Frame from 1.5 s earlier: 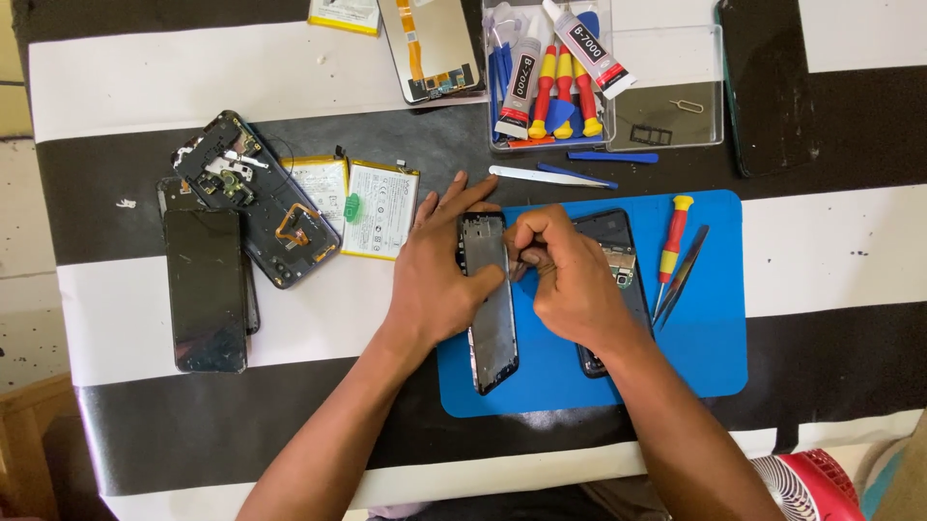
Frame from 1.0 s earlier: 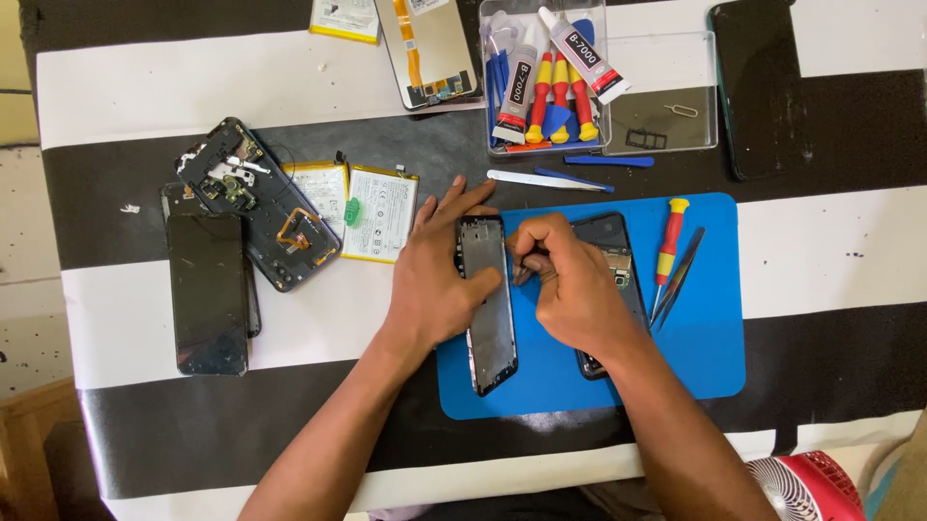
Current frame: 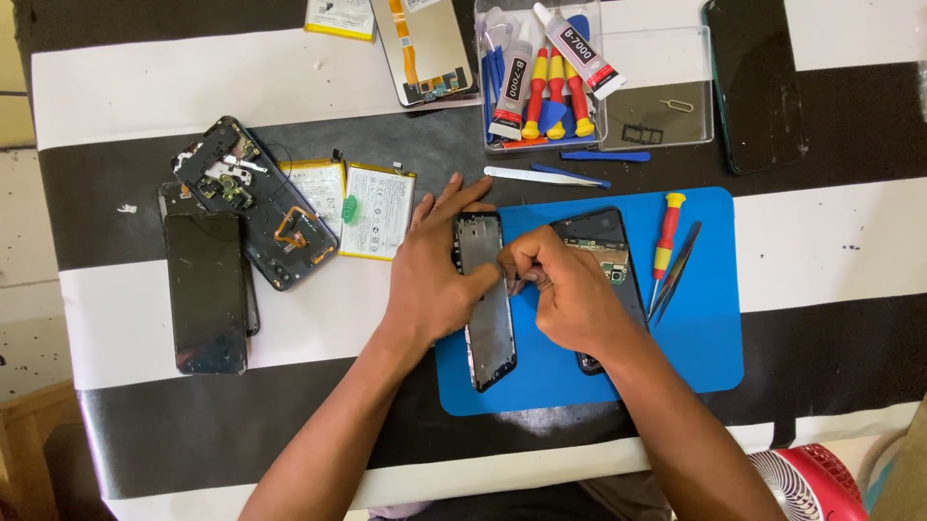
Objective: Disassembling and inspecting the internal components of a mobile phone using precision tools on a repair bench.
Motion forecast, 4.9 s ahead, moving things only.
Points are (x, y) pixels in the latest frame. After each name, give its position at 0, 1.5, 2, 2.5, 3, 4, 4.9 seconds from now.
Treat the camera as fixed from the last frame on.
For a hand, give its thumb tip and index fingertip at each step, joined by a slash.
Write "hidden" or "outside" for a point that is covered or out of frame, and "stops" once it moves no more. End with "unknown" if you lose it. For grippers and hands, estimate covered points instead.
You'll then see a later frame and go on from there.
silver phone midframe with black rim: (485, 300) (468, 323) (456, 335) (453, 332) (453, 331) (462, 351) (466, 376)
small black precision screwdriver: hidden hidden hidden hidden hidden (566, 359) (533, 369)
left hand: (484, 271)/(497, 201) (448, 308)/(451, 216) (439, 314)/(429, 228) (445, 315)/(433, 236) (444, 313)/(435, 232) (446, 333)/(455, 247) (457, 345)/(470, 263)
right hand: (537, 256)/(519, 275) (552, 338)/(534, 306) (534, 355)/(522, 329) (521, 362)/(517, 333) (509, 367)/(504, 325) (543, 361)/(525, 347) (528, 388)/(524, 372)

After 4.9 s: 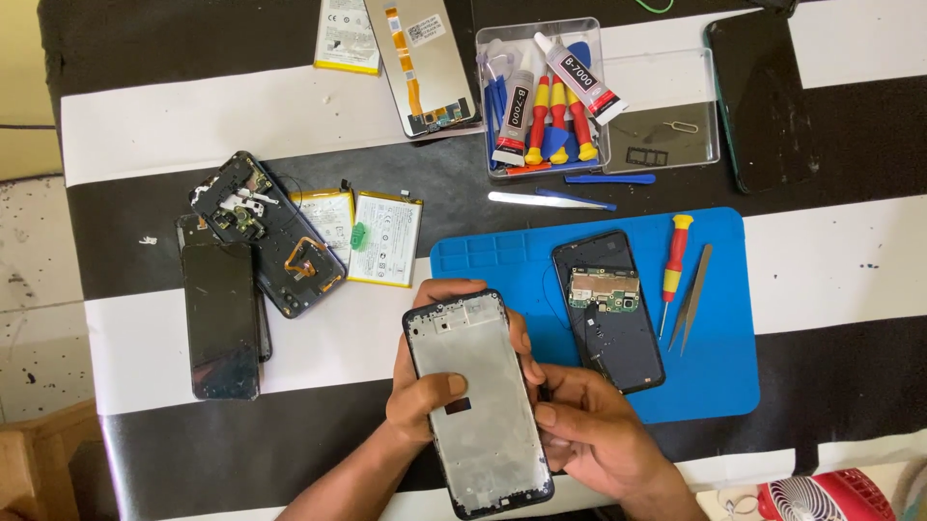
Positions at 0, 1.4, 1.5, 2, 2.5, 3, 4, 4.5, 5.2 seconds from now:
silver phone midframe with black rim: (477, 402) (485, 398) (488, 398) (528, 385) (545, 363) (552, 339) (546, 309) (515, 288) (517, 289)
small black precision screwdriver: (545, 392) (566, 397) (568, 396) (610, 404) (658, 414) (643, 386) (632, 367) (581, 380) (565, 382)
left hand: (466, 375)/(478, 292) (479, 377)/(493, 294) (476, 364)/(502, 290) (491, 372)/(474, 385) (482, 368)/(498, 403) (470, 322)/(479, 276) (513, 336)/(479, 262) (497, 327)/(436, 257) (503, 328)/(444, 258)
right hand: (539, 413)/(536, 396) (534, 396)/(543, 413) (539, 398)/(543, 411) (580, 410)/(577, 397) (610, 394)/(610, 337) (595, 379)/(614, 320) (592, 356)/(609, 305) (538, 380)/(579, 312) (527, 387)/(568, 313)

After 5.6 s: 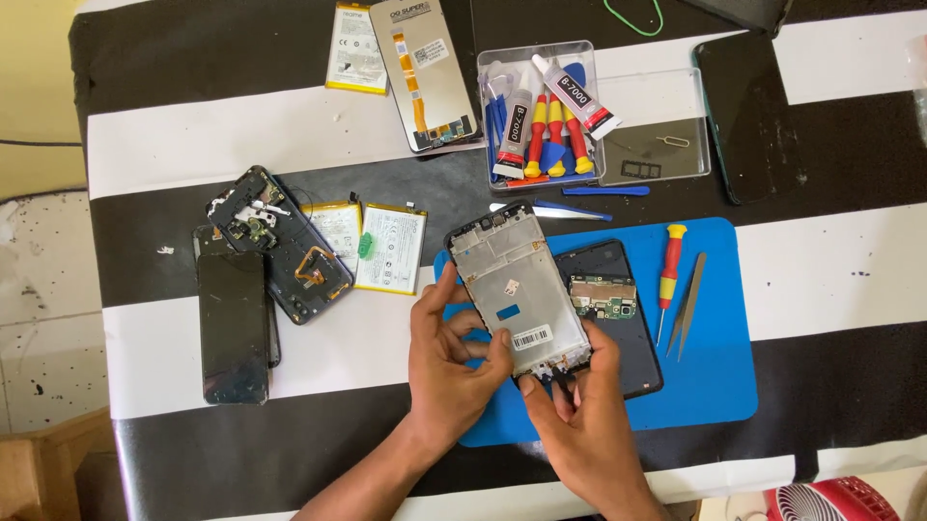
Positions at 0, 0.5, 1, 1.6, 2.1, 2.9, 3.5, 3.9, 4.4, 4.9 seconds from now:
silver phone midframe with black rim: (519, 295) (519, 293) (519, 295) (537, 286) (543, 274) (484, 244) (455, 227) (431, 218) (616, 377) (454, 227)
small black precision screwdriver: (562, 384) (564, 383) (563, 385) (582, 379) (589, 369) (901, 246) (840, 230) stops
left hand: (506, 336)/(449, 269) (504, 334)/(449, 267) (504, 335)/(449, 266) (520, 351)/(462, 261) (539, 359)/(495, 265) (492, 320)/(456, 244) (466, 307)/(433, 237) (436, 299)/(406, 231) (540, 415)/(580, 344) (451, 302)/(429, 231)
right hand: (525, 383)/(568, 323) (527, 381)/(569, 322) (528, 384)/(567, 322) (540, 376)/(587, 321) (545, 366)/(586, 313) (902, 229)/(921, 214) (844, 212)/(870, 192) stops

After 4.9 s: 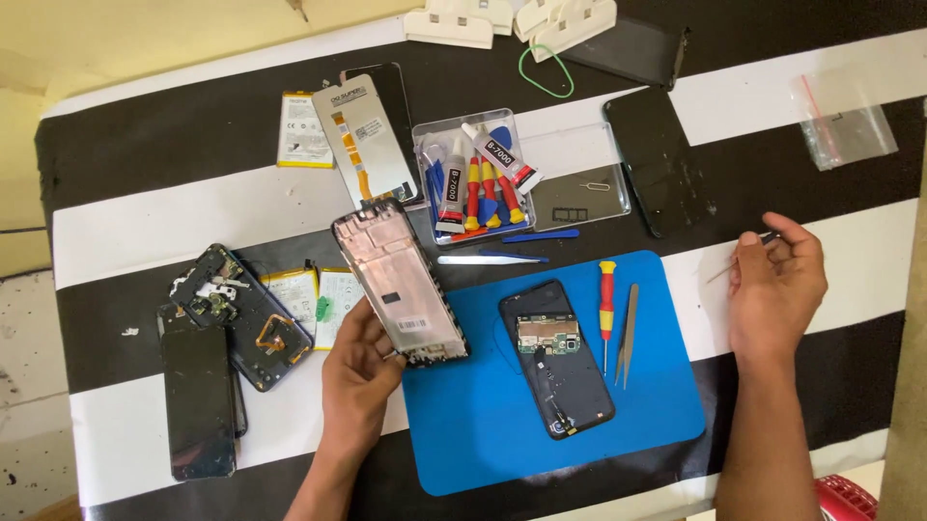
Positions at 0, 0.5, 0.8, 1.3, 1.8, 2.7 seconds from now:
silver phone midframe with black rim: (400, 284) (412, 284) (415, 290) (438, 288) (437, 294) (455, 313)
small black precision screwdriver: (744, 256) (756, 256) (753, 258) (747, 258) (745, 257) (709, 274)
left hand: (402, 354)/(378, 289) (414, 356)/(392, 293) (411, 359)/(390, 297) (427, 362)/(398, 294) (430, 368)/(404, 304) (418, 375)/(420, 312)
right hand: (746, 236)/(764, 218) (765, 234)/(779, 220) (760, 236)/(776, 221) (751, 235)/(770, 220) (747, 237)/(764, 219) (703, 252)/(711, 227)

